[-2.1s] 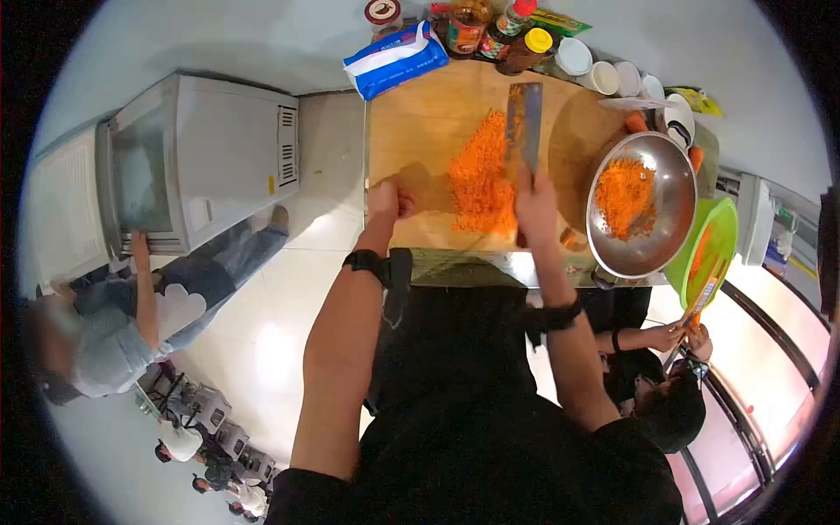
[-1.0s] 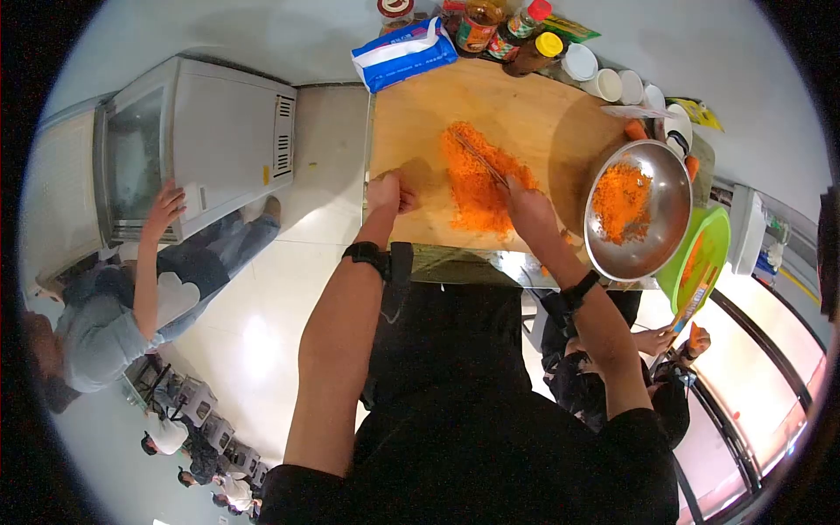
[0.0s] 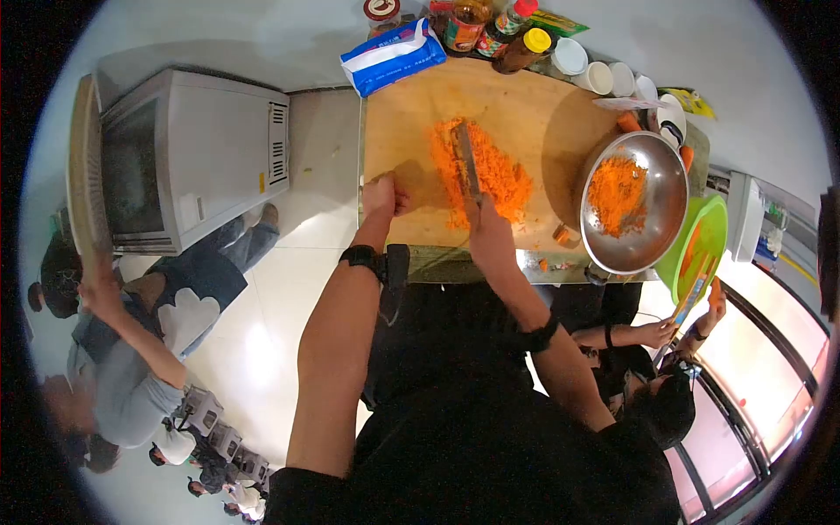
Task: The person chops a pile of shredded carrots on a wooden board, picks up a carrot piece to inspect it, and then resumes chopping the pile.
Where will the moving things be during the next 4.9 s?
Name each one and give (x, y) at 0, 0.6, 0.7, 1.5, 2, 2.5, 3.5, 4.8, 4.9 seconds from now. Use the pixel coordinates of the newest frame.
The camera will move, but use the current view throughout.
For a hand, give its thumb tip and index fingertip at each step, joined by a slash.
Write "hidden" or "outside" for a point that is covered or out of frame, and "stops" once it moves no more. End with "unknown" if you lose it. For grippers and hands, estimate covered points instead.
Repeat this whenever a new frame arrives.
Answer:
cleaver with red handle: (467, 163) (454, 160) (446, 161) (485, 159) (461, 160) (453, 153) (457, 163) (450, 152) (448, 157)
left hand: (390, 172)/(398, 186) (390, 173)/(398, 184) (390, 173)/(399, 185) (433, 160)/(419, 140) (432, 171)/(427, 159) (416, 191)/(413, 181) (451, 212)/(440, 214) (393, 203)/(393, 202) (396, 204)/(396, 202)
right hand: (470, 208)/(483, 192) (457, 212)/(469, 195) (452, 211)/(462, 190) (489, 199)/(495, 195) (469, 200)/(477, 190) (461, 194)/(465, 190) (470, 203)/(480, 191) (468, 205)/(473, 186) (465, 205)/(469, 186)

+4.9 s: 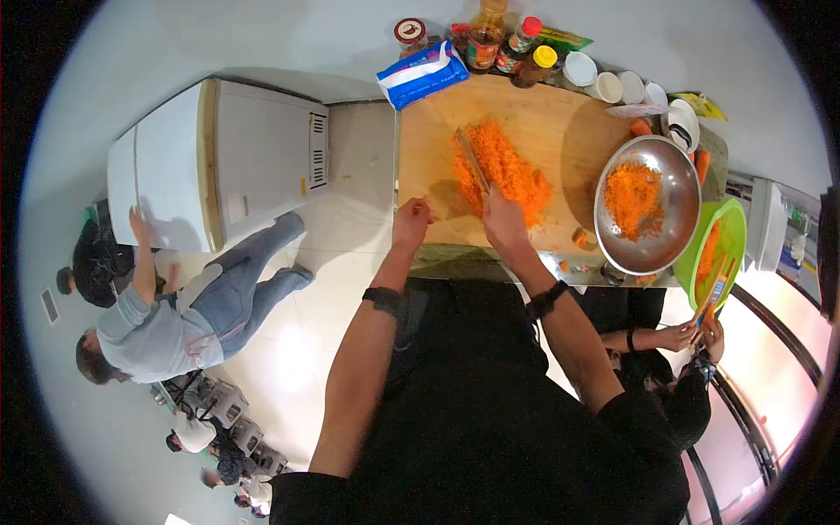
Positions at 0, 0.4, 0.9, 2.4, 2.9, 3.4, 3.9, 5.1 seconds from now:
cleaver with red handle: (472, 163) (510, 180) (503, 186) (514, 168) (520, 177) (525, 173) (512, 180) (508, 113)
left hand: (427, 206)/(427, 205) (446, 215)/(445, 205) (454, 181)/(458, 156) (474, 197)/(472, 173) (472, 195)/(476, 173) (473, 199)/(474, 176) (473, 200)/(476, 175) (425, 194)/(431, 178)
right hand: (488, 206)/(492, 189) (517, 217)/(525, 208) (512, 226)/(521, 221) (529, 206)/(535, 194) (536, 217)/(543, 210) (540, 209)/(547, 204) (528, 218)/(536, 213) (534, 158)/(532, 140)

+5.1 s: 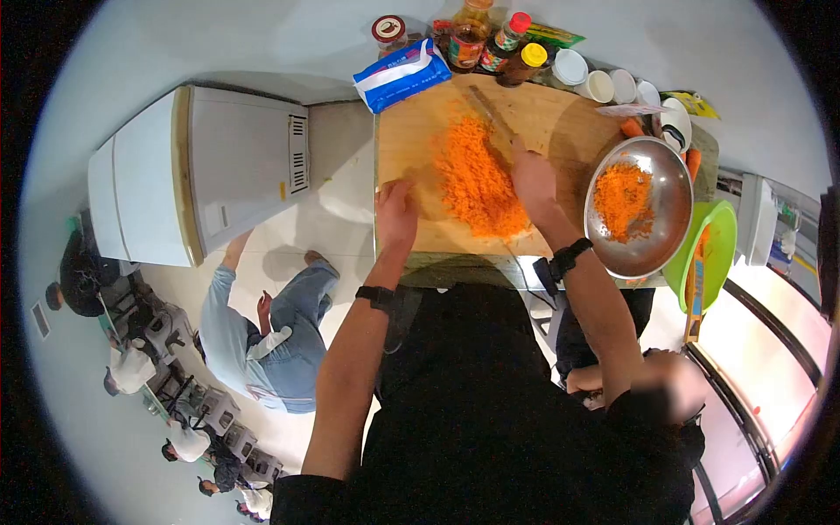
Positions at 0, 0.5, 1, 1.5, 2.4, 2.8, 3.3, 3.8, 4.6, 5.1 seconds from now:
cleaver with red handle: (493, 115) (551, 137) (504, 174) (540, 185) (513, 175) stops
thick carrot piece: hidden (571, 265) (571, 265) (571, 265) (571, 265) (569, 260) (522, 311) (507, 288) (509, 274) (501, 267)
pile of shredded carrot: (478, 177) (479, 191) (489, 199) (473, 188) stops
left hand: (406, 202)/(412, 185) (419, 156)/(418, 130) (468, 179)/(470, 156) (428, 190)/(432, 172) (418, 209)/(419, 201) (422, 213)/(424, 206) (472, 250)/(482, 234) (463, 247)/(473, 233) (450, 226)/(456, 217) (443, 215)/(460, 202)
right hand: (520, 161)/(518, 142) (550, 186)/(558, 173) (527, 221)/(529, 209) (536, 238)/(549, 224) (533, 247)/(545, 241) (556, 247)/(571, 243) (530, 287)/(518, 254) (504, 269)/(500, 233) (499, 259)/(500, 225) (497, 255)/(495, 224)

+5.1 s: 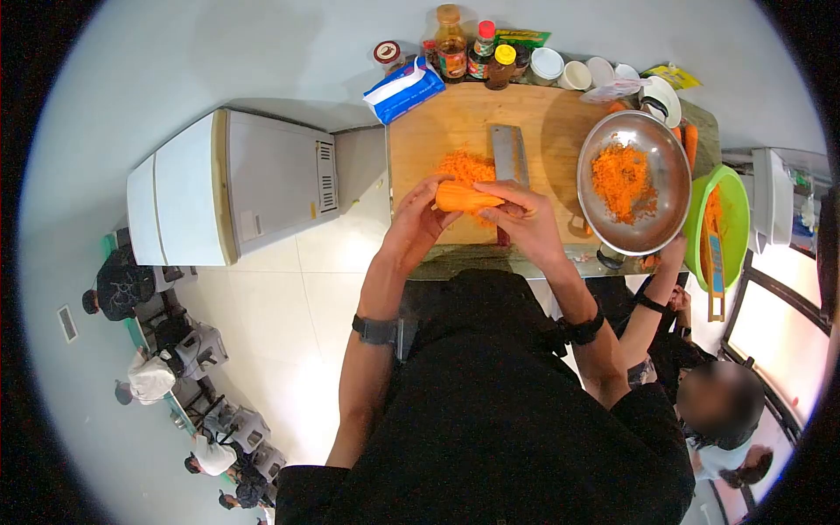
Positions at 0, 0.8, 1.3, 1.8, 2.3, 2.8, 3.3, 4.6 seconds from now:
thick carrot piece: (466, 198) (461, 210) (468, 229) (446, 230) (496, 218) (684, 190) (718, 272) (739, 284)
left hand: (431, 184)/(448, 176) (443, 201)/(439, 168) (450, 210)/(449, 184) (441, 209)/(443, 211) (421, 196)/(428, 196) (431, 189)/(439, 187) (444, 209)/(449, 204) (422, 216)/(428, 213)
right hand: (482, 215)/(476, 187) (470, 233)/(469, 208) (462, 249)/(461, 214) (443, 246)/(451, 218) (487, 225)/(490, 216) (683, 198)/(679, 194) (713, 275)/(721, 271) (626, 250)/(623, 247)

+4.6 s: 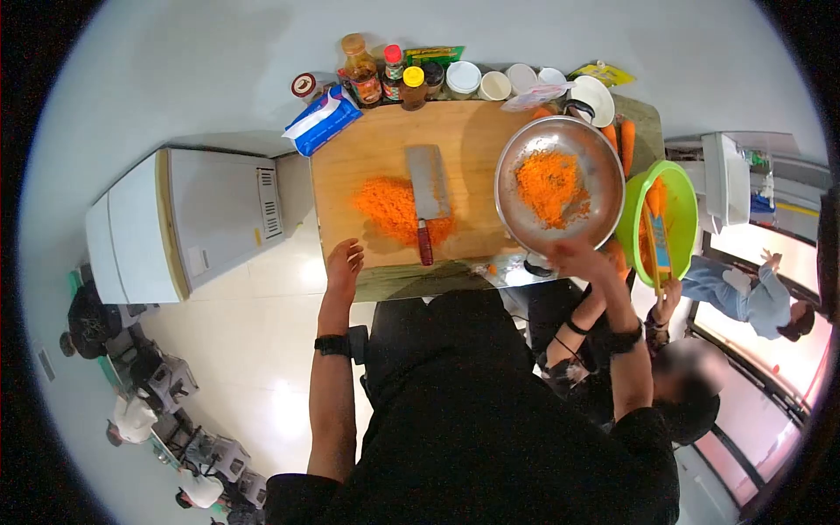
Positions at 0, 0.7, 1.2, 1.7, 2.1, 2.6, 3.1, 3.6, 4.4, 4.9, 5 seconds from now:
cleaver with red handle: (427, 189) (443, 176) (477, 206) (472, 221) (445, 191) (367, 238) (387, 216) (368, 206) (403, 172) (437, 181) (432, 180)
pile of shredded carrot: (394, 209) (394, 209) (394, 209) (394, 209) (394, 209) (394, 209) (394, 209) (394, 209) (394, 209) (413, 193) (409, 192)
left hand: (347, 243)/(353, 239) (372, 243)/(367, 242) (402, 241)/(401, 239) (371, 231)/(375, 228) (390, 260)/(396, 257) (322, 222)/(323, 231) (333, 236)/(338, 242) (318, 231)/(324, 232) (337, 209)/(339, 192) (399, 189)/(398, 166) (389, 195)/(386, 170)
right hand: (548, 260)/(546, 257) (451, 216)/(470, 200) (473, 235)/(485, 220) (454, 257)/(468, 239) (436, 229)/(443, 215) (391, 260)/(389, 244) (417, 241)/(419, 236) (385, 239)/(387, 232) (413, 214)/(417, 209) (439, 217)/(445, 205) (439, 217)/(442, 207)

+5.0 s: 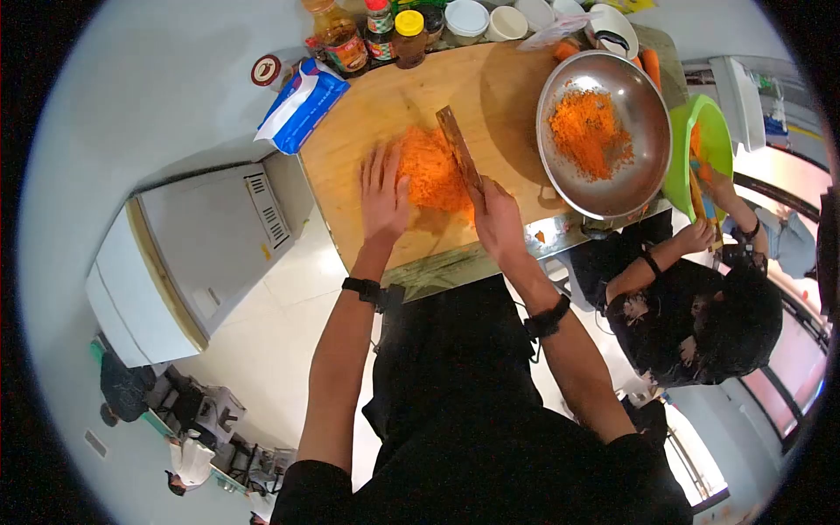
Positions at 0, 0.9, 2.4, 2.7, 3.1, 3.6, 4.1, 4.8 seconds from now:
cleaver with red handle: (458, 148) (455, 168) (445, 161) (430, 160) (447, 178) (450, 166) (456, 167) (440, 171)
pile of shredded carrot: (433, 169) (423, 154) stops
left hand: (408, 177)/(396, 147) (415, 192)/(397, 162) stops
right hand: (477, 192)/(476, 179) (479, 210)/(485, 199) (475, 198)/(476, 183) (461, 197)/(462, 182) (474, 211)/(479, 196) (476, 205)/(479, 187) (487, 207)/(489, 196) (469, 212)/(468, 192)

